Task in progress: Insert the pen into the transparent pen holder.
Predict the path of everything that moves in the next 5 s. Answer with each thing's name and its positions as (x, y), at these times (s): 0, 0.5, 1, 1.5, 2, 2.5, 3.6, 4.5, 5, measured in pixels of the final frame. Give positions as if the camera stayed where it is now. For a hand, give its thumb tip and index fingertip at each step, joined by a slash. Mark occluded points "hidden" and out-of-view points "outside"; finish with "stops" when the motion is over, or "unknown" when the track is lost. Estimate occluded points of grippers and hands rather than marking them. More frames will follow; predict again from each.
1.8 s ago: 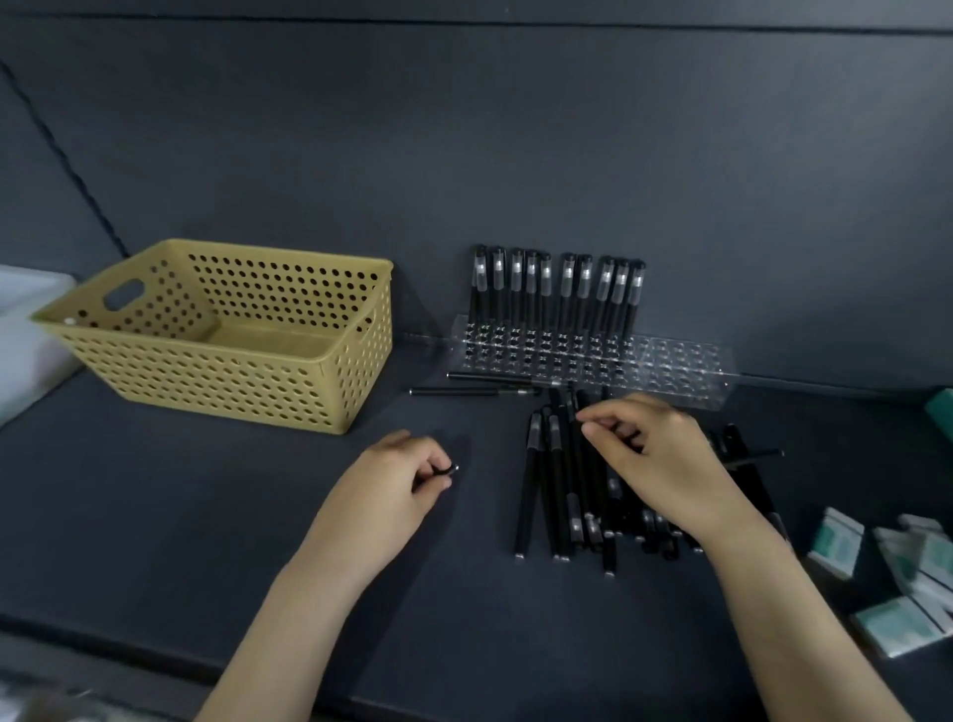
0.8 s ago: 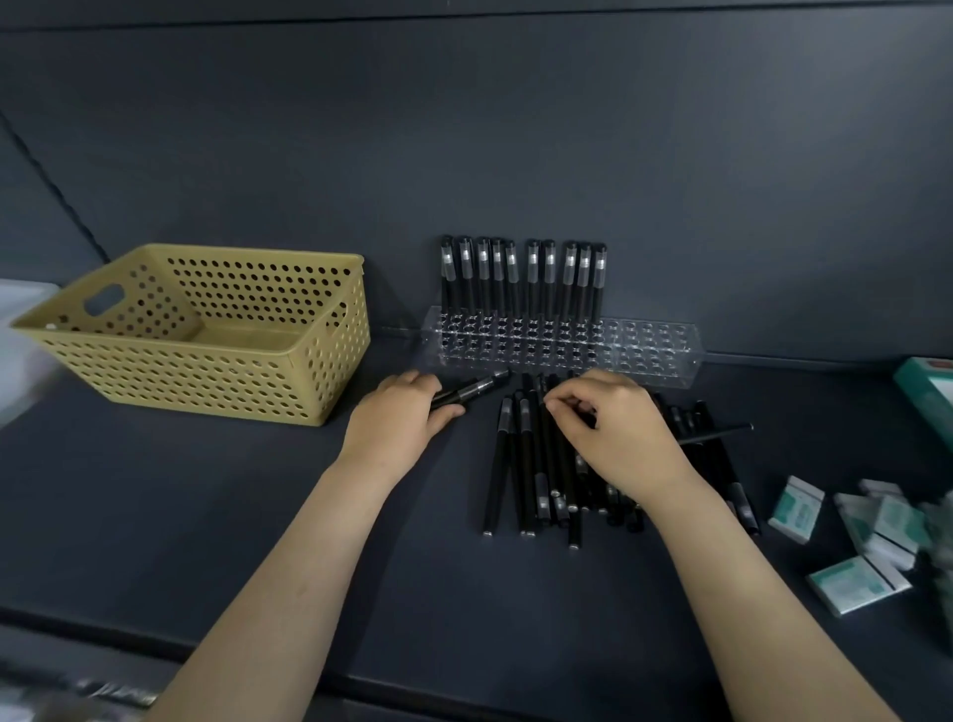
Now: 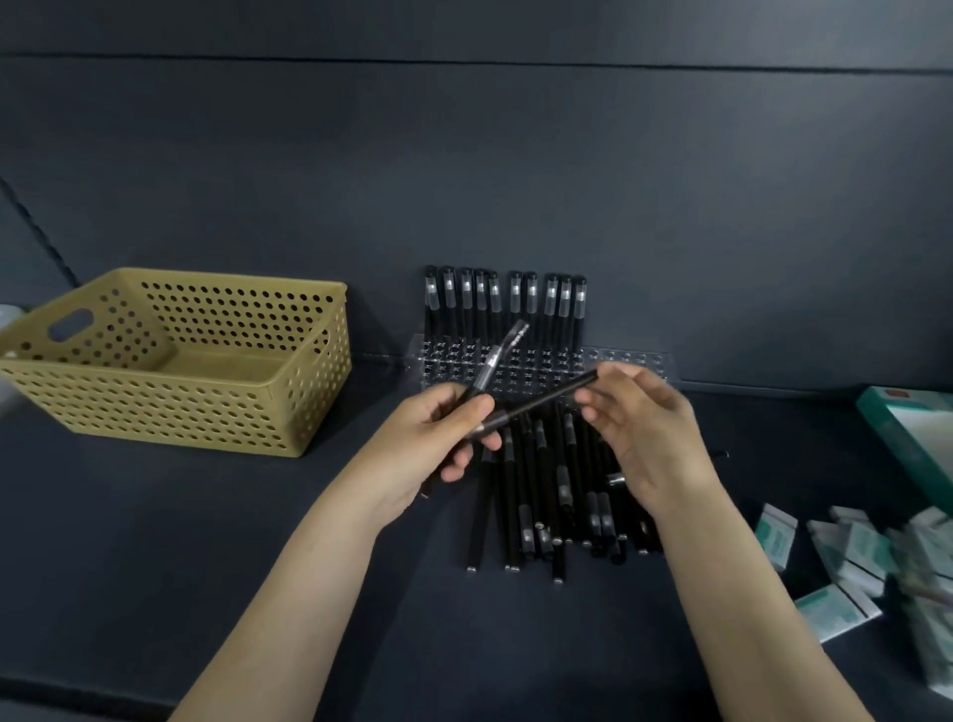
black capped gel pen: (529, 405) (533, 437) (606, 339) (639, 311) (600, 324) hidden (596, 315) stops
black capped gel pen: (491, 365) (509, 351) (507, 307) (500, 308) (507, 315) (528, 323) (630, 314) (614, 317) (614, 317)
black capped gel pen: (476, 389) (501, 372) (503, 339) (496, 336) (503, 345) (519, 357) (514, 359) (576, 330) (677, 313)
left hand: (489, 398)/(496, 415) (512, 385)/(516, 409) (504, 340)/(521, 372) (496, 347)/(514, 373) (501, 353)/(519, 380) (517, 363)/(534, 392) (513, 375)/(515, 392) (513, 368)/(515, 363) (511, 368)/(513, 372)
right hand: (600, 370)/(594, 369) (541, 446)/(543, 436) (602, 320)/(633, 246) (634, 288)/(679, 254) (602, 300)/(615, 267) (558, 295)/(552, 282) (650, 294)/(663, 285) (628, 295)/(637, 284) (722, 288)/(733, 271)

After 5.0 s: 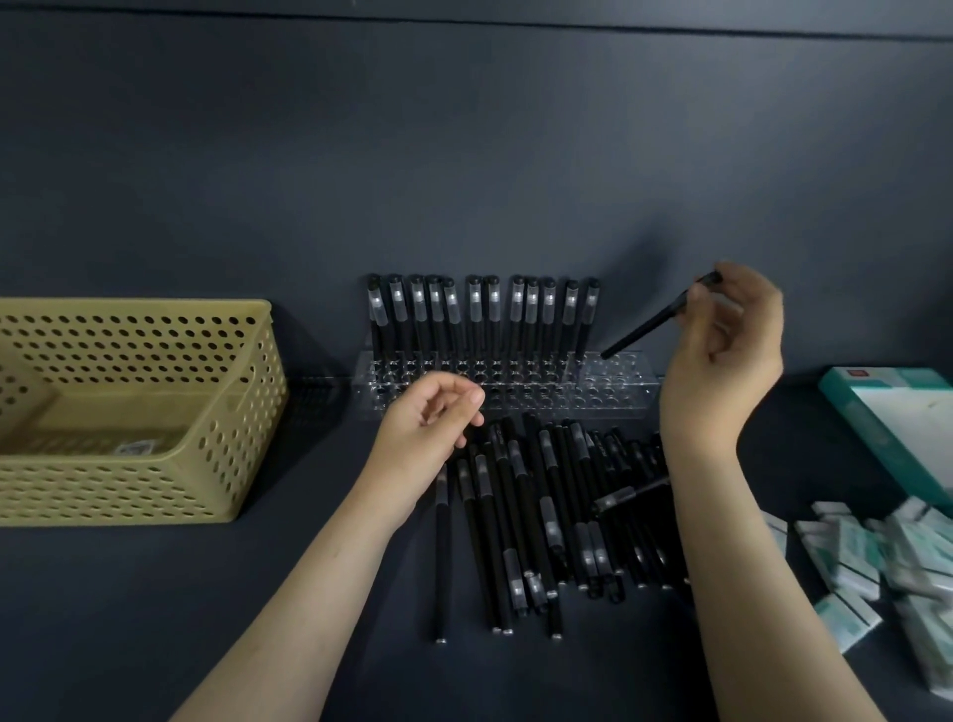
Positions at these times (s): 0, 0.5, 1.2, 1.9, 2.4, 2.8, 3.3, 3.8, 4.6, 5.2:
black capped gel pen: (660, 317) (606, 314) stops
black capped gel pen: hidden hidden hidden hidden hidden hidden (511, 516) (585, 449) (573, 431) (635, 325)
left hand: (480, 391)/(482, 394) (452, 409)/(450, 411) (522, 511)/(440, 458) (482, 503)/(411, 470) (486, 498)/(439, 492) (488, 511)/(473, 521) (519, 485)/(518, 492) (587, 447)/(579, 452) (521, 385)/(526, 418) (511, 396)/(523, 406)
right hand: (709, 290)/(719, 269) (605, 320)/(624, 269) (541, 494)/(516, 496) (554, 486)/(532, 487) (554, 485)/(533, 489) (554, 484)/(535, 490) (551, 426)/(534, 399) (607, 393)/(617, 372) (583, 454)/(568, 429) (614, 325)/(656, 231)

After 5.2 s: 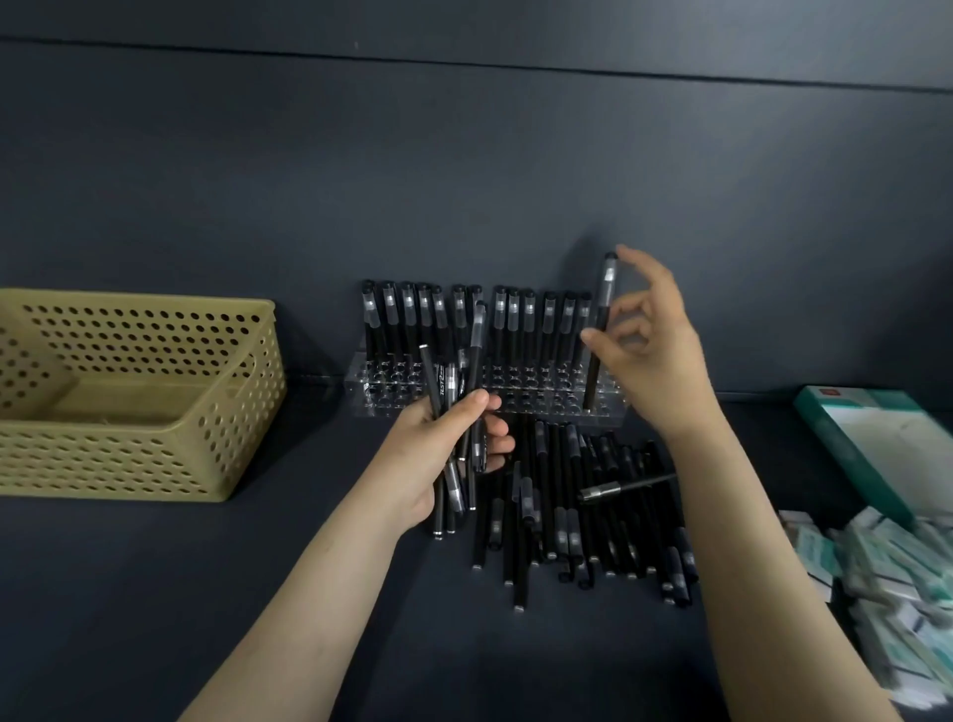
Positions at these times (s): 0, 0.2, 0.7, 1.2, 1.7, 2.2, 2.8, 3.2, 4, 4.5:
black capped gel pen: (599, 330) (640, 320) (634, 328) (612, 322) (607, 324) stops
black capped gel pen: (479, 402) (472, 396) (475, 380) (475, 377) (488, 385) (504, 403) (662, 308) (652, 321) (621, 329) (621, 329)
black capped gel pen: hidden hidden hidden hidden hidden hidden (480, 391) (487, 391) (474, 389) (431, 341)
black capped gel pen: hidden hidden hidden hidden hidden hidden (468, 363) (474, 360) (466, 356) (362, 392)
black capped gel pen: (439, 420) (430, 420) (427, 415) (414, 410) (428, 416) (439, 425) (438, 426) (440, 429) (422, 424) (316, 426)
left hand: (487, 394)/(500, 405) (480, 392)/(494, 394) (474, 390)/(485, 387) (464, 381)/(470, 374) (478, 386)/(489, 383) (489, 393)/(512, 395) (489, 390)/(503, 380) (489, 394)/(504, 396) (473, 396)/(495, 394) (367, 392)/(389, 391)
right hand: (585, 332)/(621, 247) (634, 314)/(707, 276) (630, 326)/(675, 291) (618, 332)/(641, 278) (579, 336)/(586, 289) (523, 396)/(511, 372) (648, 335)/(714, 255) (646, 343)/(697, 268) (525, 342)/(512, 331) (466, 290)/(489, 276)

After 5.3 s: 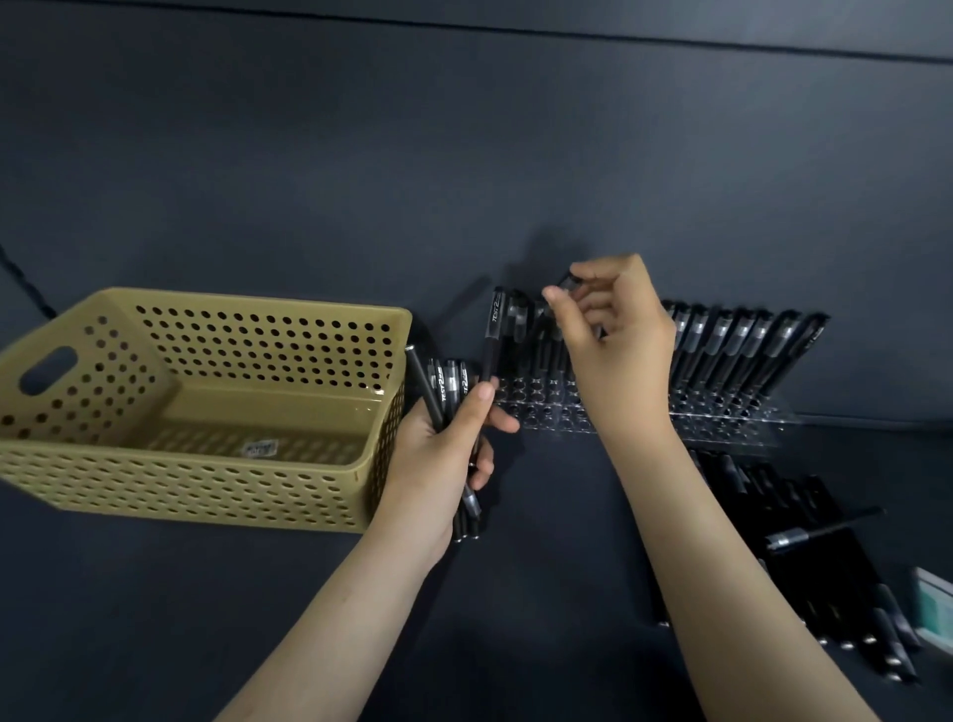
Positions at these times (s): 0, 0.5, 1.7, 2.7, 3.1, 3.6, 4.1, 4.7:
black capped gel pen: (548, 310) hidden (509, 339) stops
black capped gel pen: (490, 357) (496, 348) (538, 334) (527, 342) stops
black capped gel pen: (466, 402) (464, 393) (493, 407) (599, 307) (584, 312) (544, 345) stops
black capped gel pen: (454, 402) (453, 401) (474, 410) (469, 390) (472, 389) (472, 394) (504, 389) (607, 312)
black capped gel pen: (439, 392) (441, 390) (457, 408) (455, 392) (455, 382) (456, 372) (486, 384) (482, 402)
black capped gel pen: (439, 421) (439, 420) (447, 433) (449, 429) (450, 419) (444, 414) (467, 426) (462, 431)
left hand: (485, 385)/(499, 390) (483, 382)/(491, 394) (494, 390)/(510, 378) (482, 383)/(495, 394) (474, 386)/(464, 410) (464, 376)/(485, 388) (500, 392)/(515, 385) (482, 401)/(493, 402)
right hand: (552, 286)/(574, 273) (532, 296)/(514, 309) (561, 303)/(554, 286) (655, 254)/(667, 241) (604, 280)/(605, 260) (549, 324)/(539, 303) (510, 351)/(515, 326) (631, 276)/(646, 253)

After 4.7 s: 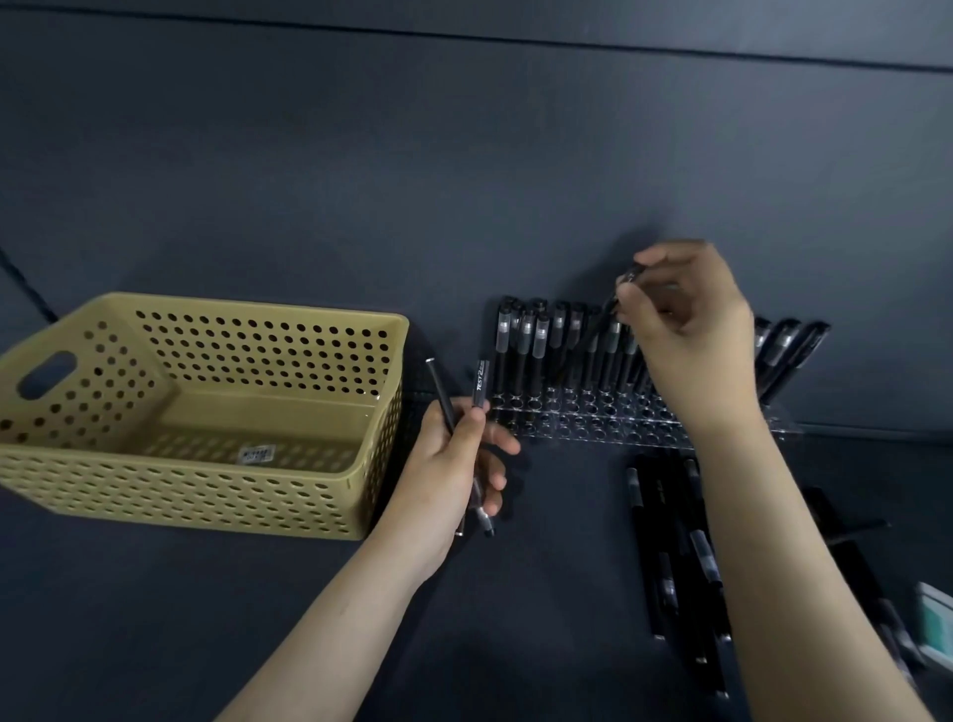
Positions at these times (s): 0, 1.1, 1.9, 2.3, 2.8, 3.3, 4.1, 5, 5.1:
black capped gel pen: (603, 320) hidden (557, 353) stops
black capped gel pen: (478, 409) (496, 389) (602, 334) (575, 357) stops
black capped gel pen: (457, 439) (468, 432) (467, 440) (495, 428) (530, 362) (652, 330) (633, 347) (600, 360) (600, 360)
left hand: (478, 409)/(489, 410) (496, 400)/(513, 406) (470, 417)/(479, 422) (500, 398)/(516, 396) (508, 345)/(505, 357) (543, 433)/(543, 403) (548, 457)/(541, 415) (675, 536)/(623, 486) (665, 535)/(611, 495)
right hand: (628, 285)/(642, 262) (507, 367)/(507, 340) (621, 284)/(640, 274) (581, 328)/(594, 335) (601, 401)/(596, 370) (701, 267)/(706, 250) (635, 352)/(632, 306) (748, 491)/(730, 480) (748, 490)/(732, 483)

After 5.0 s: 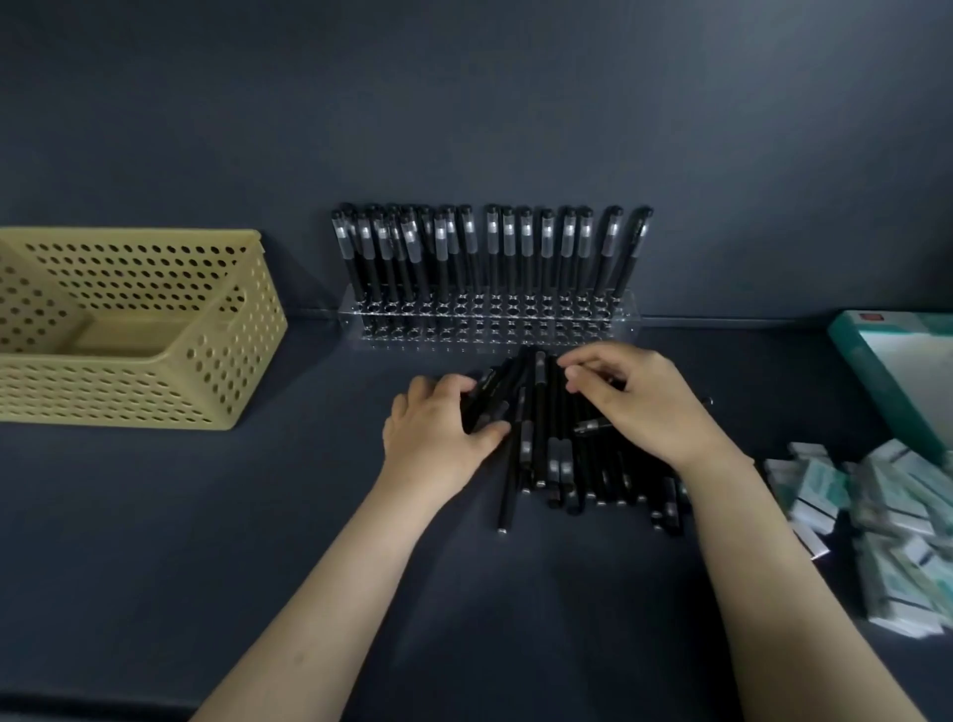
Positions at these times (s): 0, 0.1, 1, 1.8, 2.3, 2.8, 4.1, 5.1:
black capped gel pen: hidden hidden (475, 375) (443, 364) (515, 332) (451, 341) (457, 303) (446, 253)
bunch of black pens: (485, 396) (477, 401) (445, 396) (398, 424) (363, 394) (359, 378) (350, 366) (370, 359)
left hand: (506, 416)/(473, 379) (497, 415)/(461, 386) (466, 404)/(451, 424) (441, 398)/(443, 415) (389, 358)/(405, 359) (382, 345)/(398, 341) (367, 329)/(382, 325) (392, 333)/(404, 335)
right hand: (567, 371)/(553, 364) (568, 371)/(555, 366) (563, 372)/(553, 378) (480, 330)/(477, 313) (536, 294)/(521, 263) (445, 335)/(470, 293) (447, 315)/(472, 261) (466, 267)/(445, 202)

